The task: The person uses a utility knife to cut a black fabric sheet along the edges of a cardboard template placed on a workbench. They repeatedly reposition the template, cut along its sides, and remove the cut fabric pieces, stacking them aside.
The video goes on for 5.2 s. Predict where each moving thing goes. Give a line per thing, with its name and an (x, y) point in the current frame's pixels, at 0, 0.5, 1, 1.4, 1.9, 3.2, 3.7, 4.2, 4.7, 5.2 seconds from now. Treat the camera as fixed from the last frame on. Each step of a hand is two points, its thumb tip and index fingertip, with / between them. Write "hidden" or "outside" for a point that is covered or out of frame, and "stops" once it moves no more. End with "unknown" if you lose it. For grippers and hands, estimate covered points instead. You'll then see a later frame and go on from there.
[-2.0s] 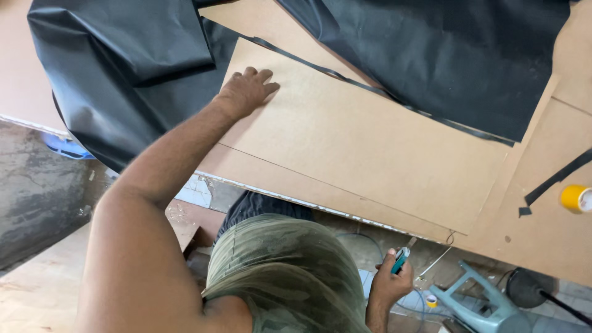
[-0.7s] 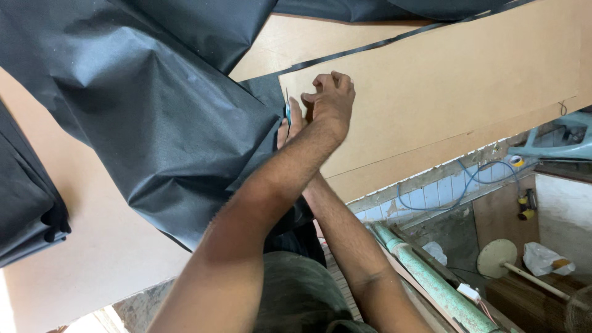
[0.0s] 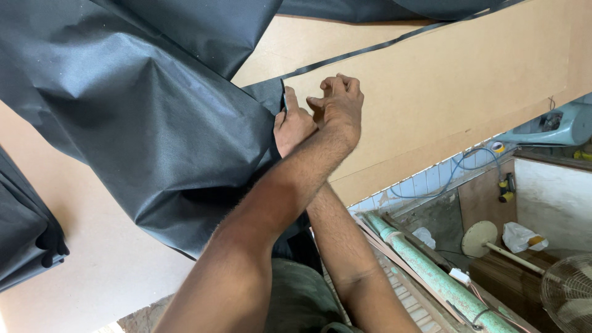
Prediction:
teal utility knife: (285, 102) (297, 152) (309, 201) (315, 216) (366, 202) outside stops
rectangular cardboard template: (427, 88) (427, 88) (427, 88) (427, 88) (427, 88) (418, 62) (400, 71) (378, 106) (362, 107) (394, 80)
cut black fabric rectangle: hidden hidden hidden hidden hidden hidden (496, 126) outside (553, 97) (556, 91)
left hand: (305, 112)/(338, 95) (306, 116)/(337, 97) (305, 125)/(341, 84) (309, 126)/(344, 79) (321, 117)/(346, 85) unknown
right hand: (282, 113)/(289, 88) (289, 141)/(295, 118) (309, 206)/(317, 182) (313, 219)/(320, 195) (364, 205)/(370, 189) outside (588, 77)/(591, 86) outside (578, 97)/(579, 97) outside

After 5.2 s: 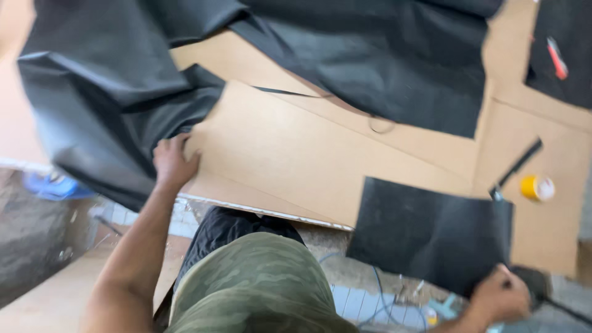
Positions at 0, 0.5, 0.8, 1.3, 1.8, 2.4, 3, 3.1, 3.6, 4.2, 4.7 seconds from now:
rectangular cardboard template: (319, 157) (350, 171) stops
cut black fabric rectangle: (430, 236) (314, 176) (192, 113) outside outside outside hidden hidden hidden hidden hidden
left hand: (201, 151)/(187, 131) (167, 147)/(170, 132) outside outside outside outside outside outside outside outside outside
right hand: (499, 265)/(499, 263) (410, 181)/(411, 179) (188, 65)/(186, 62) outside outside outside outside outside outside outside outside

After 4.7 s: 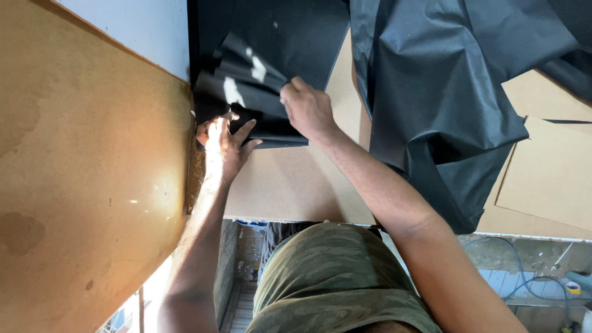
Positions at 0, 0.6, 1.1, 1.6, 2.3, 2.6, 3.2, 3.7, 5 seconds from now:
rectangular cardboard template: (549, 169) (549, 169) (549, 169) (549, 169) (549, 169) (549, 169) (549, 169) (549, 169) (575, 190)
large black fabric sheet: (449, 81) (449, 81) (449, 81) (449, 81) (448, 70) (458, 74) (381, 117) (489, 131) hidden
stack of black fabric pieces: (262, 74) (261, 74) (261, 71) (259, 64) (249, 78) (249, 78) (249, 78) (249, 78) hidden
left hand: (260, 144)/(251, 123) (261, 145)/(246, 124) (255, 132)/(244, 121) (246, 142)/(242, 136) (309, 179)/(301, 170) (396, 187)/(391, 165) (297, 229)/(284, 223) (447, 202)/(442, 182) unknown
right hand: (281, 99)/(285, 97) (290, 91)/(289, 80) (277, 113)/(283, 111) (279, 91)/(290, 89) (498, 196)/(497, 198) (469, 216)/(481, 217) (496, 251)/(494, 223) (570, 256)/(560, 228) outside

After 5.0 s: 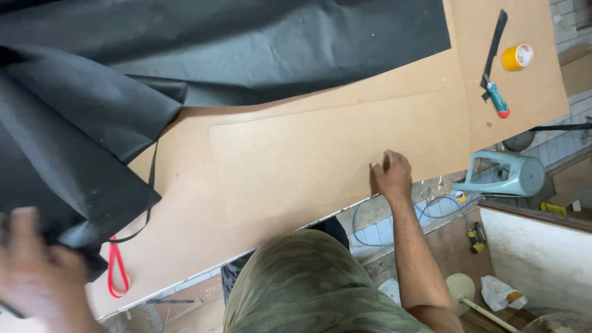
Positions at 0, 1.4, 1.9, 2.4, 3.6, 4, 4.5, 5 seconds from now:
rectangular cardboard template: (338, 155) (280, 64) (267, 80) (263, 75) (289, 142) (299, 146) stops
large black fabric sheet: hidden outside outside outside (279, 46) (284, 59) stops
right hand: (374, 164)/(386, 152) (475, 21)/(472, 8) (446, 38)/(453, 37) (447, 23)/(452, 25) (465, 122)/(470, 118) (466, 132)/(473, 117) (466, 134)/(472, 120) (470, 140)/(475, 131)

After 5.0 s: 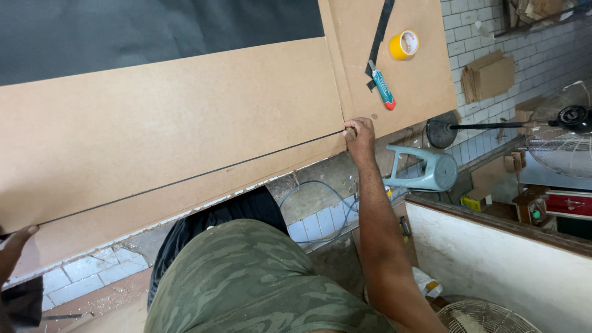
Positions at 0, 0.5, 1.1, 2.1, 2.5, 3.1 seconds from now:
rectangular cardboard template: (171, 128) (192, 115) (200, 115) (186, 125) (192, 125) (180, 126)
left hand: (59, 214)/(33, 211) (25, 224)/outside (17, 223)/outside (35, 216)/(12, 204) (49, 204)/(34, 189) (37, 218)/(6, 206)

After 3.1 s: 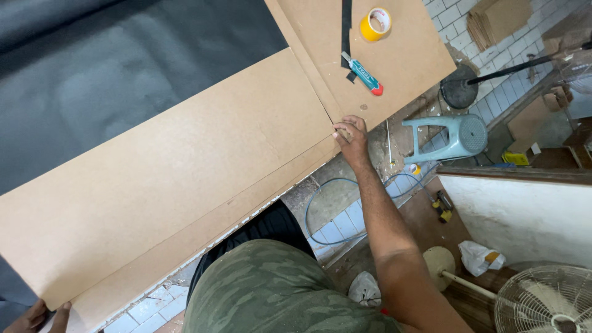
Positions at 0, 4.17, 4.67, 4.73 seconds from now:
rectangular cardboard template: (166, 176) (183, 168) (193, 158) (196, 155)
left hand: (73, 286)/(47, 282) (105, 285)/(86, 287) unknown

